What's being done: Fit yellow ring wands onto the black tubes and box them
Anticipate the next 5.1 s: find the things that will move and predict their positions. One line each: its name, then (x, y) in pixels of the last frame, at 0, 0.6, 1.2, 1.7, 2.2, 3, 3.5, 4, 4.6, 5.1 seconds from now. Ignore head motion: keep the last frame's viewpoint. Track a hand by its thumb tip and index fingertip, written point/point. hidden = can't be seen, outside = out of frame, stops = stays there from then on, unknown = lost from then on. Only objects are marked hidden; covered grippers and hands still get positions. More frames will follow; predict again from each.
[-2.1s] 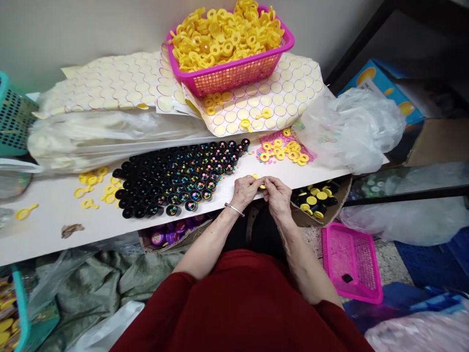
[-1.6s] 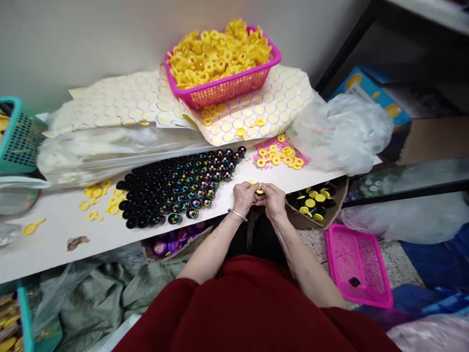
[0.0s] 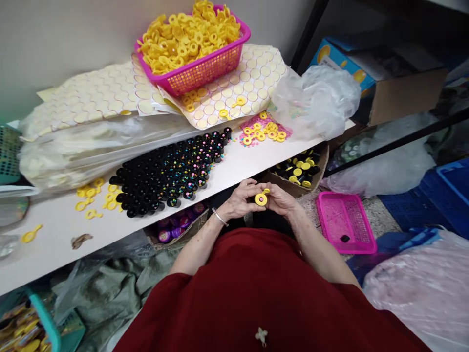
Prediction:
yellow ring wand: (261, 198) (270, 204) (281, 211) (276, 205) hidden hidden hidden hidden hidden hidden
left hand: (266, 210)/(268, 197) (275, 215)/(272, 209) (282, 215)/(282, 213) (282, 212)/(281, 209) (239, 160)/(237, 160) (221, 149)/(221, 147) (247, 166)/(247, 163) (253, 165)/(247, 161) (251, 167)/(249, 167) (246, 166)/(249, 164)
right hand: (264, 186)/(258, 190) (266, 206)/(260, 194) (280, 219)/(267, 197) (276, 210)/(267, 195) unknown

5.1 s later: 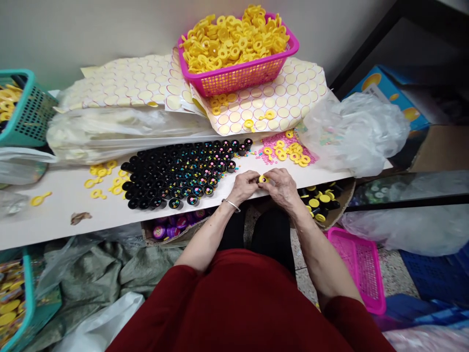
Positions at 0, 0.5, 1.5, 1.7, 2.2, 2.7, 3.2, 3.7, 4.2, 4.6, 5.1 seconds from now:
yellow ring wand: (262, 179) (263, 180) (270, 179) (270, 178) (267, 178) (266, 182) (273, 197) (309, 251) (311, 271) (299, 264) (287, 236)
black tube: (259, 183) (261, 184) (264, 186) (264, 186) (263, 186) (265, 189) (271, 202) hidden hidden hidden hidden
left hand: (259, 183)/(263, 181) (261, 175)/(263, 179) (263, 176)/(265, 177) (262, 175)/(264, 178) (264, 173)/(264, 176) (264, 172)/(264, 176) (277, 204)/(277, 195) (313, 261)/(317, 248) (308, 273)/(313, 270) (299, 264)/(304, 258) (292, 242)/(299, 231)

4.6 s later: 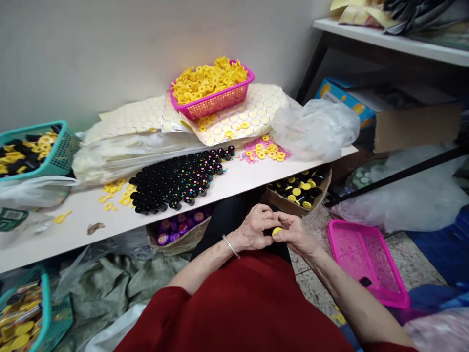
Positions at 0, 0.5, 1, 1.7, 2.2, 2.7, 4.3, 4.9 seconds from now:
yellow ring wand: (278, 232) (267, 212) (303, 184) (304, 178) hidden hidden hidden hidden
yellow ring wand: hidden hidden hidden hidden hidden (275, 156) (247, 171) (250, 172)
black tube: (218, 169) (218, 169) hidden hidden (247, 174) (249, 175) hidden (249, 179)
left hand: (279, 233)/(283, 228) (272, 216)/(277, 207) (230, 174)/(230, 169) (219, 170)/(222, 167) (245, 176)/(248, 174) (242, 182)/(249, 167) (250, 166)/(249, 170) (251, 164)/(249, 171)
right hand: (272, 233)/(269, 218) (262, 221)/(259, 209) (294, 177)/(301, 176) (304, 175)/(307, 176) (278, 156)/(274, 152) (272, 159)/(271, 152) (249, 166)/(245, 170) (250, 166)/(249, 170)

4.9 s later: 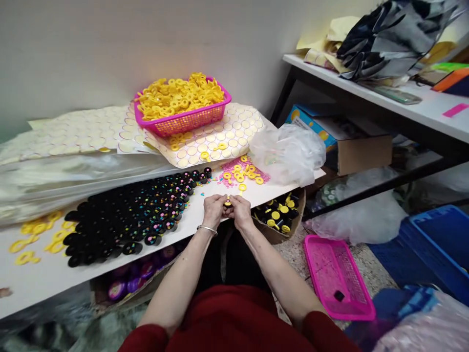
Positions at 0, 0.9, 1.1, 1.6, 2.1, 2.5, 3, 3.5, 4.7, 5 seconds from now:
yellow ring wand: (228, 202) (230, 204) (229, 205) (243, 230) (253, 258) (252, 261) (254, 259) (275, 212) hidden hidden
black tube: (228, 209) (230, 212) (229, 212) (241, 238) hidden hidden hidden hidden hidden hidden
left hand: (229, 194)/(228, 201) (230, 194)/(228, 202) (230, 194)/(228, 202) (252, 240)/(240, 219) (251, 269)/(255, 230) (252, 270)/(255, 232) (252, 268)/(259, 237) (208, 193)/(213, 187) (225, 202)/(227, 197) (233, 209)/(230, 198)
right hand: (229, 196)/(228, 200) (229, 196)/(231, 199) (229, 195)/(231, 199) (248, 231)/(250, 228) (251, 230)/(247, 242) (249, 266)/(247, 256) (248, 268)/(248, 259) (271, 209)/(276, 204) (242, 200)/(242, 194) (237, 200)/(238, 193)

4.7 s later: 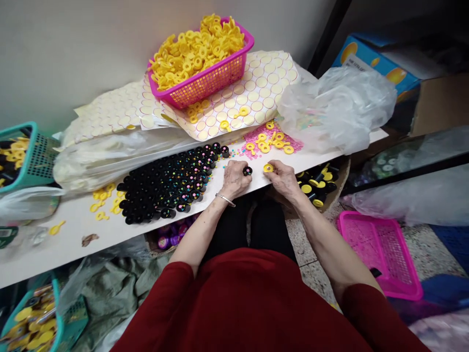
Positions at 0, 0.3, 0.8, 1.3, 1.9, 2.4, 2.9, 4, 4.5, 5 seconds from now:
yellow ring wand: (268, 168) (262, 169) (253, 173) (251, 175) (253, 177) (253, 177) (253, 175) (288, 247) (283, 248) (280, 226)
black tube: (248, 171) (252, 175) (251, 177) (250, 180) (253, 182) (253, 184) (253, 180) hidden hidden hidden
left hand: (246, 173)/(249, 169) (255, 181)/(252, 169) (256, 181)/(255, 174) (250, 177)/(254, 171) (251, 170)/(254, 176) (252, 168)/(255, 173) (264, 184)/(257, 173) (294, 254)/(293, 250) (287, 251)/(284, 251) (283, 236)/(284, 231)
right hand: (265, 171)/(265, 165) (259, 171)/(261, 163) (259, 178)/(249, 172) (261, 182)/(249, 176) (252, 168)/(253, 172) (252, 167)/(256, 173) (264, 174)/(264, 176) (283, 253)/(279, 240) (279, 248)/(277, 237) (277, 231)/(275, 223)

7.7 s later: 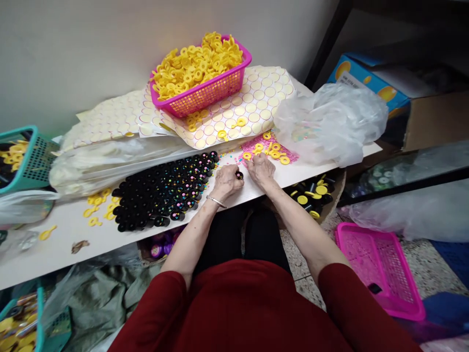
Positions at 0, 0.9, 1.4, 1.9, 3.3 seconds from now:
yellow ring wand: hidden (262, 178) (245, 180) (244, 182) (242, 186)
black tube: (239, 175) (241, 184) (239, 185) (239, 187) (241, 193)
left hand: (238, 178)/(239, 176) (249, 193)/(243, 180) (248, 187)/(245, 183) (242, 188)/(244, 182) (241, 177)/(244, 181)
right hand: (248, 160)/(250, 162) (259, 180)/(262, 177) (240, 183)/(243, 179) (239, 184)/(240, 182) (241, 177)/(241, 180)

